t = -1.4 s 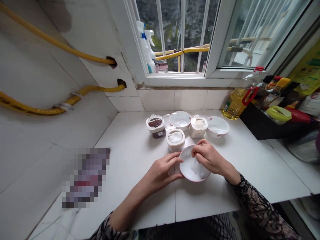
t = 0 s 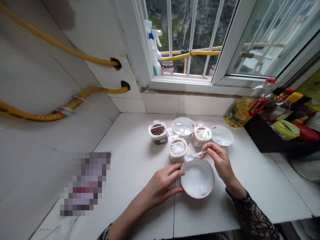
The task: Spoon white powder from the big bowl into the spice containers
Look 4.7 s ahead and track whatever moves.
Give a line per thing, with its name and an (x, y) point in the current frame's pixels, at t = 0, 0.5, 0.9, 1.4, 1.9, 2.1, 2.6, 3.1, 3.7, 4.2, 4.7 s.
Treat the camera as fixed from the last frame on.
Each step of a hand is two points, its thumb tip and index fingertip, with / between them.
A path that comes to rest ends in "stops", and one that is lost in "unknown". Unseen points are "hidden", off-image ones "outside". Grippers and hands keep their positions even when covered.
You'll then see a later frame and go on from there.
small white plastic spoon: (195, 155) (187, 147) (194, 170) (193, 176) (195, 167) (193, 150) (191, 147) (192, 171) (192, 172) (193, 176) (194, 181)
right hand: (207, 148)/(203, 150) (203, 152)/(195, 152) (199, 161)/(197, 168) (195, 166)/(194, 175) (201, 155)/(200, 160) (205, 144)/(201, 147) (205, 151)/(200, 150) (201, 169)/(193, 174) (202, 170)/(196, 175) (201, 178)/(194, 181) (200, 176)/(195, 183)

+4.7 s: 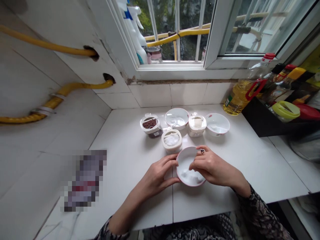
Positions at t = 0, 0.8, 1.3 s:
small white plastic spoon: (189, 170) (187, 169) (193, 159)
right hand: (194, 165)/(190, 172) (195, 161)/(189, 168) (202, 150)/(199, 154)

